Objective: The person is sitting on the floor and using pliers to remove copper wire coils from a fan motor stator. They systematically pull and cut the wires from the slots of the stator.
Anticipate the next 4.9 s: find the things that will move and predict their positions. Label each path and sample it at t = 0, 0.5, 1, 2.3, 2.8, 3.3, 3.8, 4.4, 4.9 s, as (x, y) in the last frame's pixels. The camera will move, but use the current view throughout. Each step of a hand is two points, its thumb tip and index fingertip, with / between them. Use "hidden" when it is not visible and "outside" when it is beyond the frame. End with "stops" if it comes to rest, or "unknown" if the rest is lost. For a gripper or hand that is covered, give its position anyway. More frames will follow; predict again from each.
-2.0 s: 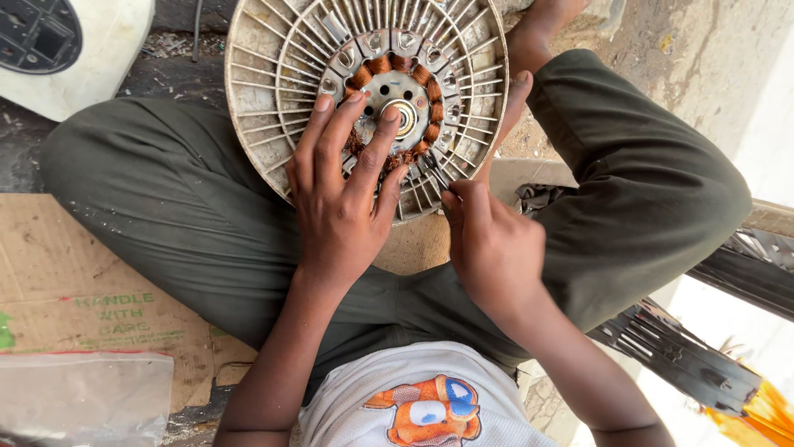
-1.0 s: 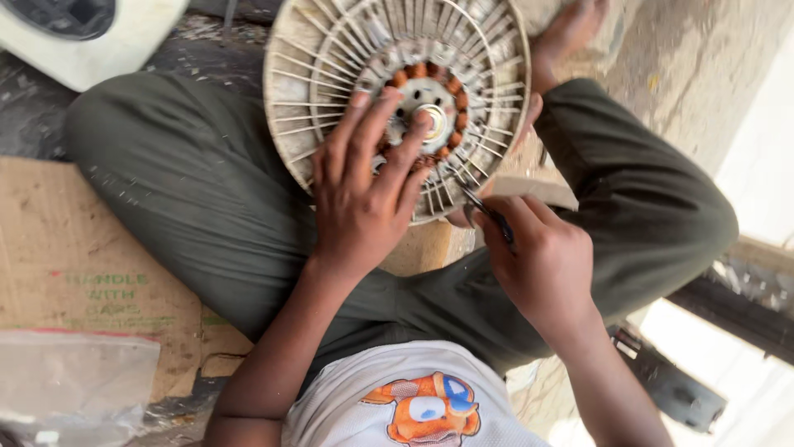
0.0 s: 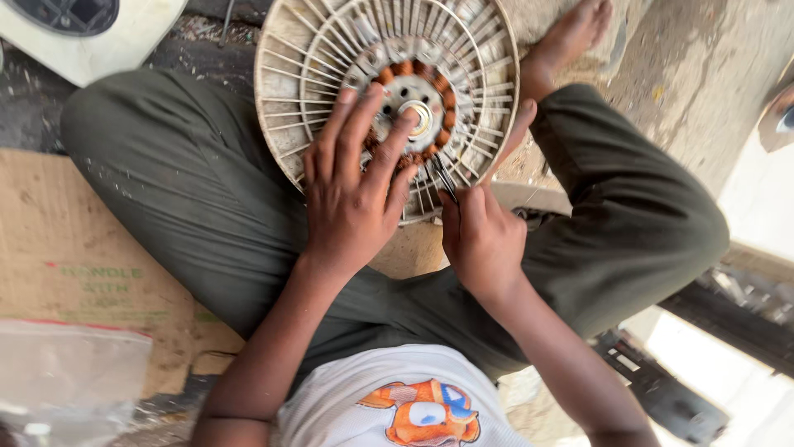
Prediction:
blue-handled cutting pliers: (447, 183) (436, 178) (455, 198) (432, 171) (434, 169) (439, 172) (436, 165) (439, 181) (448, 181)
motor stator with copper coils: (407, 113) (398, 112) (393, 107) (380, 114) (379, 106) (384, 111) (388, 104) (385, 105) (390, 100)
left hand: (408, 169)/(406, 118) (404, 166)/(399, 114) (399, 160)/(394, 109) (386, 64)/outside (392, 56)/(381, 16) (398, 53)/(391, 17) (391, 51)/(388, 17) (390, 56)/(385, 20) (394, 50)/(387, 10)
right hand: (437, 196)/(456, 197) (431, 189)/(453, 200) (458, 204)/(464, 188) (441, 191)/(458, 197) (440, 183)/(455, 190) (442, 182)/(457, 188) (444, 184)/(462, 189) (460, 177)/(485, 147) (488, 147)/(471, 162)

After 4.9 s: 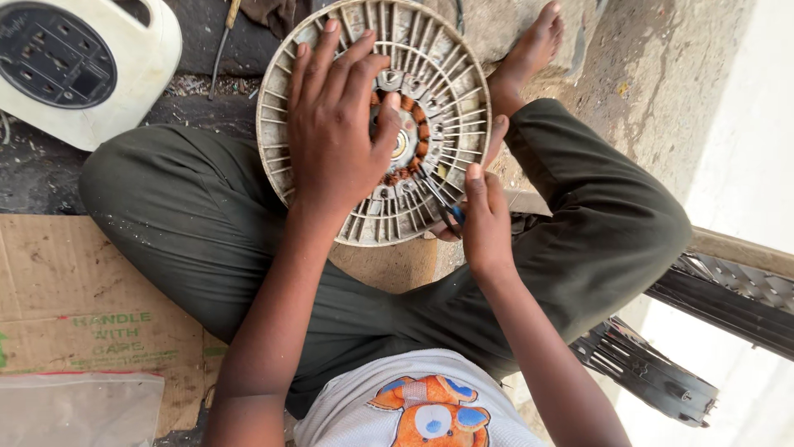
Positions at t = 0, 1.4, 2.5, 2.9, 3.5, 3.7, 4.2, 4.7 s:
blue-handled cutting pliers: (443, 202) (453, 227) (463, 200) (465, 210) (444, 202) (437, 202) (442, 210) (439, 217)
motor stator with copper coils: (386, 138) (368, 146) (391, 146) (388, 150) (394, 156) (393, 156) (390, 154) (392, 149)
left hand: (386, 96)/(376, 65) (374, 100)/(363, 71) (416, 170)/(406, 110) (411, 176)/(415, 120) (416, 193)/(425, 127) (418, 197)/(429, 130) (431, 211)/(423, 128) (430, 207)/(426, 126)
right hand: (475, 168)/(462, 183) (454, 237)/(489, 222) (488, 219)/(504, 219) (494, 233)/(506, 238) (478, 209)/(490, 212) (461, 222)/(468, 215) (428, 230)/(432, 222) (428, 224)/(446, 218)

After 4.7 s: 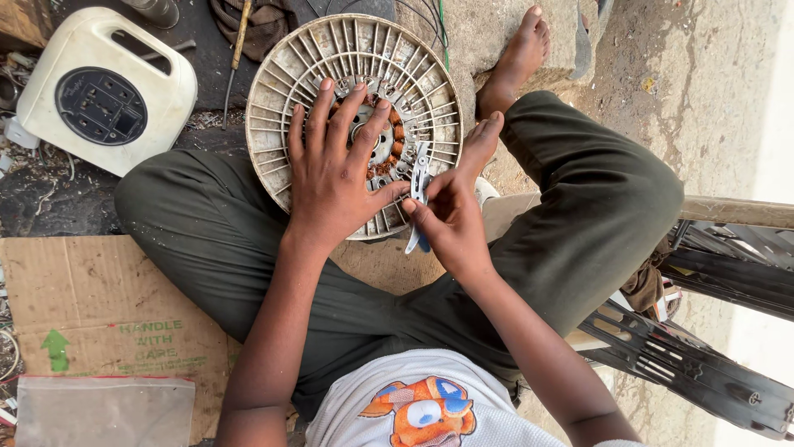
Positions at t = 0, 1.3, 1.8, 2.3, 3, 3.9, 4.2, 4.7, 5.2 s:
blue-handled cutting pliers: (418, 195) (422, 194) (417, 182) (410, 176) (412, 172) (406, 164) (415, 179) (420, 190) (437, 185)
left hand: (408, 186)/(385, 106) (392, 169)/(390, 104) (393, 166)/(390, 103) (387, 169)/(384, 119) (389, 168)/(387, 121) (385, 165)/(377, 114) (381, 155)/(369, 103) (368, 89)/(338, 49) (372, 87)/(350, 59)
right hand: (408, 202)/(426, 196) (432, 200)/(432, 189) (424, 187)/(435, 190) (411, 191)/(422, 190) (421, 196)/(422, 193) (415, 178)/(423, 184) (406, 194)/(425, 178) (441, 161)/(444, 124) (461, 169)/(496, 119)

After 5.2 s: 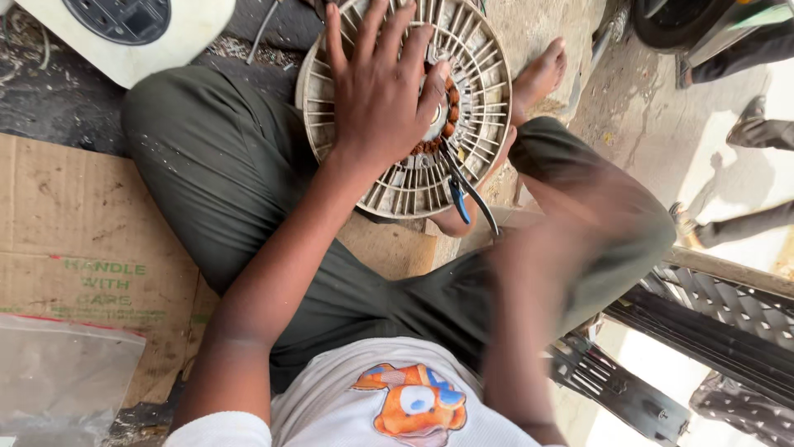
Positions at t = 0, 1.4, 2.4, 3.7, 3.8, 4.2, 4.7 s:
blue-handled cutting pliers: (460, 184) (458, 181) (459, 171) (488, 165) (471, 179) (449, 191) (442, 179)
round off-white fan grille: (407, 106) (419, 94) stops
left hand: (439, 70)/(423, 35) (439, 73)/(434, 33) (433, 70)/(428, 31) (419, 150)/(447, 78) (412, 146)/(452, 79) (424, 146)/(453, 79) (410, 147)/(457, 81)
right hand: (492, 175)/(532, 139) (450, 215)/(479, 175) (451, 184)/(465, 199) (486, 184)/(480, 193) (471, 193)/(468, 199) (449, 203)/(454, 209) (444, 200)/(452, 203)

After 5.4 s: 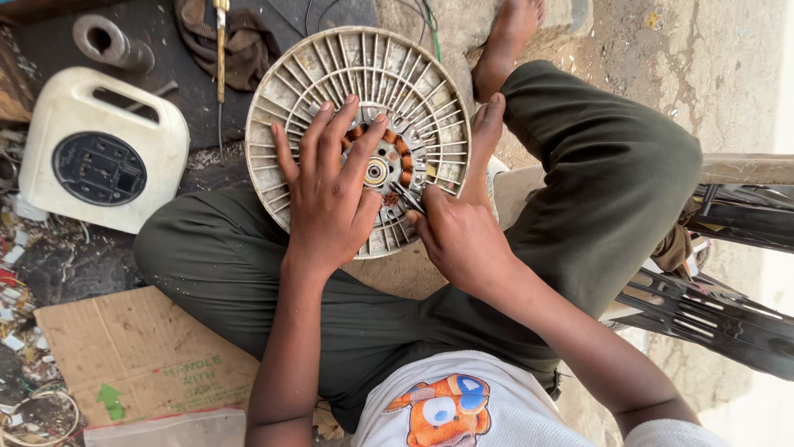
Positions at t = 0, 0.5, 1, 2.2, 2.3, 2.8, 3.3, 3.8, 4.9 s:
blue-handled cutting pliers: (411, 201) (445, 212) (426, 313) (453, 213) (451, 212) (457, 198) (448, 201) (442, 193) (456, 210)
motor stator with copper coils: (371, 165) (373, 164) (370, 162) (391, 151) (391, 151) (400, 144) (399, 146) (391, 146) (390, 147)
round off-white fan grille: (359, 143) (359, 143) (359, 143) (359, 143) (359, 143) (383, 133) (386, 137) (380, 136) (375, 137)
left hand: (365, 177)/(382, 120) (384, 177)/(384, 121) (400, 183)/(382, 120) (341, 140)/(389, 83) (350, 136)/(391, 78) (423, 133)/(409, 76) (437, 135)/(406, 69) (426, 134)/(399, 78) (411, 128)/(385, 72)
right hand: (412, 216)/(434, 213) (426, 228)/(422, 212) (433, 329)/(426, 316) (460, 220)/(464, 209) (457, 218)/(468, 216) (464, 205)/(477, 220) (443, 199)/(468, 214) (444, 199)/(462, 210) (445, 225)/(491, 170)

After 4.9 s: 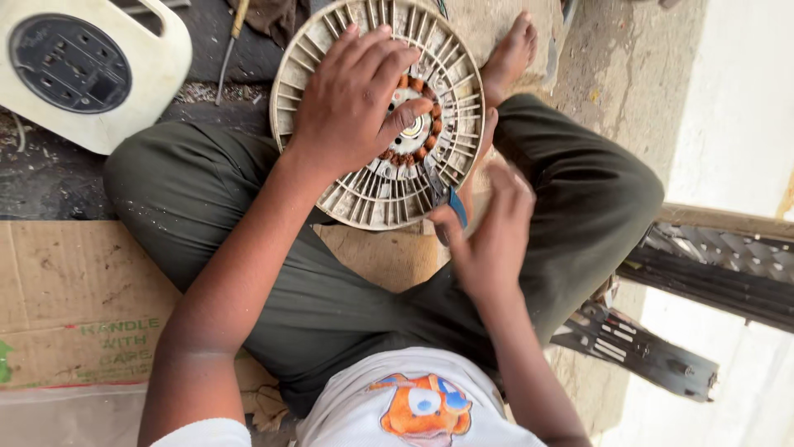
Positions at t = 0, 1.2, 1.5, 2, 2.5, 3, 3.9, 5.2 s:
blue-handled cutting pliers: (448, 199) (436, 199) (437, 194) (444, 198) (451, 194) (439, 196) (440, 183) (450, 170)
left hand: (425, 107)/(409, 49) (416, 102)/(409, 55) (418, 103)/(411, 56) (424, 167)/(421, 92) (419, 151)/(418, 101) (414, 150)/(417, 100) (398, 151)/(418, 104) (412, 136)/(415, 100)
right hand: (434, 211)/(489, 166) (432, 194)/(422, 221) (424, 209)/(435, 231) (443, 215)/(455, 225) (456, 217)/(458, 219) (449, 217)/(451, 221) (449, 193)/(465, 188) (434, 165)/(504, 109)

